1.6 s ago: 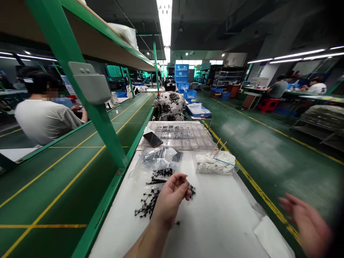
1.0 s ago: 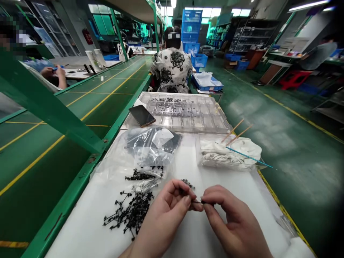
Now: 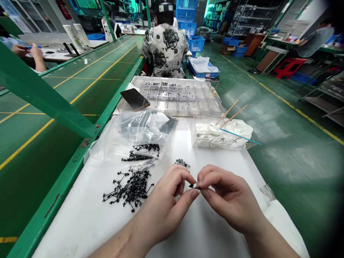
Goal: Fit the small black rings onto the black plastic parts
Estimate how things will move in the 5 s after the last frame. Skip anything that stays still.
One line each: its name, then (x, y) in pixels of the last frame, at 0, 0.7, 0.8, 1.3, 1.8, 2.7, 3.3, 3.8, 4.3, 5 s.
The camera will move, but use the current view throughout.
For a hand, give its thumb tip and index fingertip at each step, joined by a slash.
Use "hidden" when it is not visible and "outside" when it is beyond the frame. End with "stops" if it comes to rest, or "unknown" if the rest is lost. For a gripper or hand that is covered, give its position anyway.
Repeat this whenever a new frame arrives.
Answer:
thin blue-handled brush: (240, 136) (240, 136) (240, 136) (239, 135) (241, 135) (227, 163) (228, 161) (246, 133) (242, 138) (242, 138)
black plastic rod part: (193, 186) (197, 186) (196, 186) (194, 182) (185, 177) (180, 171) (180, 170) (179, 170) (177, 165) (184, 169)
left hand: (194, 189)/(196, 188) (196, 190)/(197, 193) (195, 189)/(195, 192) (193, 185)/(190, 188) (186, 177)/(186, 182) (178, 174)/(181, 179) (178, 175)/(180, 179) (178, 172)/(178, 175) (176, 167)/(177, 171) (184, 173)/(185, 175)
right hand: (200, 187)/(199, 190) (208, 182)/(205, 179) (232, 164)/(230, 160) (259, 139)/(259, 143) (278, 142)/(272, 147) (259, 159)/(257, 160) (261, 158)/(259, 161) (268, 141)/(269, 144) (249, 151)/(257, 149) (196, 171)/(195, 173)

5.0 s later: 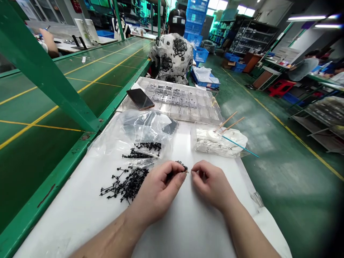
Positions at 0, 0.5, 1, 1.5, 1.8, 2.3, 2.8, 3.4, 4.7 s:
thin blue-handled brush: (240, 146) (240, 146) (240, 146) (240, 146) (240, 146) (240, 146) (240, 146) (240, 143) (222, 171)
black plastic rod part: (185, 169) (193, 178) (194, 181) (193, 183) (193, 183) (185, 181) (184, 174) (186, 179) (184, 178)
small black ring: hidden (200, 174) (196, 180) (195, 183) hidden hidden hidden hidden hidden
left hand: (185, 172)/(185, 175) (190, 182)/(192, 188) (191, 185)/(194, 191) (188, 182)/(194, 186) (187, 183)/(189, 188) (188, 178)/(188, 169) (186, 177)/(185, 168) (190, 181)/(186, 173) (187, 180)/(170, 179)
right hand: (194, 173)/(192, 175) (200, 179)/(203, 177) (195, 183)/(197, 180) (194, 187)/(196, 186) (197, 185)/(201, 186) (182, 193)/(187, 194) (269, 155)/(277, 157) (255, 151)/(258, 156) (253, 166)/(252, 173)

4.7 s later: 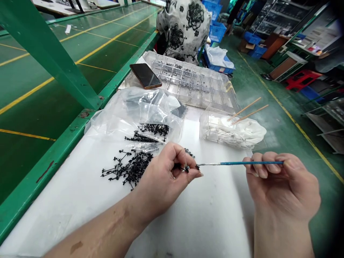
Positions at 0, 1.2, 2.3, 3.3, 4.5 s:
thin blue-handled brush: (242, 163) (262, 134) (257, 140) stops
black plastic rod part: (196, 167) (197, 169) (197, 167) (199, 173) (218, 166)
left hand: (199, 170)/(179, 167) (194, 170)/(179, 172) (192, 168)/(181, 170) (194, 175)/(191, 177) (197, 167)/(199, 170)
right hand: (283, 161)/(279, 169) (287, 145)/(286, 151) (198, 158)/(194, 159) (203, 175)/(202, 173) (220, 159)/(222, 168)

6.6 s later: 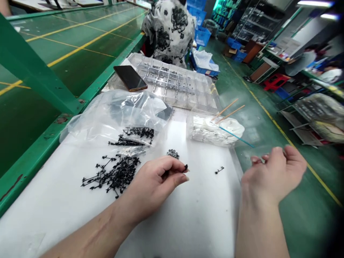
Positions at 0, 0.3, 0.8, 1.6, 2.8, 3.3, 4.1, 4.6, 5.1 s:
thin blue-handled brush: (236, 137) (237, 136) (235, 134) (216, 151) (240, 136) (237, 139) stops
black plastic rod part: (184, 168) (185, 170) (183, 168) (176, 158) (175, 161) (175, 159) (176, 157) (182, 166) (186, 171)
left hand: (184, 174)/(183, 178) (184, 174)/(183, 179) (182, 172)/(180, 178) (178, 164)/(176, 167) (174, 163)/(174, 166) (175, 162)/(174, 165) (177, 162)/(177, 165) (180, 170)/(183, 174) (183, 172)/(186, 178)
right hand: (267, 148)/(278, 149) (251, 141)/(249, 146) (251, 137)/(250, 142) (244, 152)/(243, 149) (257, 143)/(259, 145) (253, 144)/(262, 144) (184, 165)/(183, 168) (190, 168)/(194, 163) (186, 174)/(188, 166)

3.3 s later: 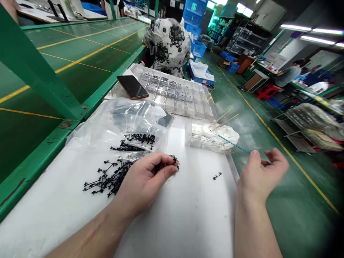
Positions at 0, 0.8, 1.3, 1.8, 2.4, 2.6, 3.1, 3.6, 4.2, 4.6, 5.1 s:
thin blue-handled brush: (234, 145) (234, 145) (234, 145) (234, 145) (234, 145) (234, 145) (234, 145) (234, 145) (231, 143) (232, 142) (216, 160)
black plastic rod part: (175, 164) (176, 162) (182, 171) (185, 176) (185, 179) (182, 180) (184, 174) (179, 168) (177, 170) (178, 169) (179, 164)
small black ring: hidden hidden (192, 170) (187, 174) (185, 178) hidden hidden hidden hidden hidden hidden
left hand: (175, 167)/(174, 170) (177, 167)/(177, 170) (180, 175)/(182, 178) (182, 177)/(185, 183) (179, 175)/(184, 180) (178, 176)/(183, 179) (181, 176)/(182, 179) (180, 171)/(177, 177) (179, 168)/(175, 178) (178, 168)/(176, 177) (177, 168)/(177, 173)
right hand: (247, 151)/(256, 151) (184, 171)/(182, 173) (189, 173)/(193, 168) (186, 179)/(187, 171) (183, 184)/(187, 181) (183, 189)/(188, 185) (187, 182)/(192, 178) (189, 176)/(192, 170) (247, 149)/(247, 154) (251, 147)/(250, 150) (244, 157)/(241, 157)

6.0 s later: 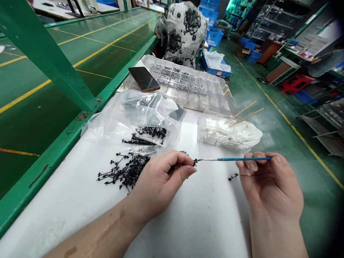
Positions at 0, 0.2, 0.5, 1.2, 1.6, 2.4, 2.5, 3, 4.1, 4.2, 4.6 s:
thin blue-handled brush: (235, 160) (236, 159) (236, 160) (253, 142) (255, 144) stops
black plastic rod part: (195, 162) (194, 162) (194, 163) (189, 165) (187, 158) (196, 166) (196, 167) (202, 175) (224, 168) (229, 171) hidden
left hand: (191, 167)/(192, 170) (192, 165)/(192, 170) (192, 166)/(192, 170) (187, 161)/(185, 167) (185, 158)/(185, 162) (194, 169)/(193, 174) (194, 170)/(194, 175) (196, 175)/(198, 183) (180, 161)/(191, 157) (179, 160)/(190, 156) (191, 172)/(199, 162)
right hand: (274, 158)/(267, 159) (275, 159)/(270, 158) (275, 159)/(269, 158) (280, 146)/(274, 152) (203, 170)/(203, 171) (207, 170)/(209, 167) (207, 174)/(209, 172) (201, 179)/(203, 174) (229, 166)/(231, 171) (230, 166)/(233, 173) (215, 175)/(211, 169)

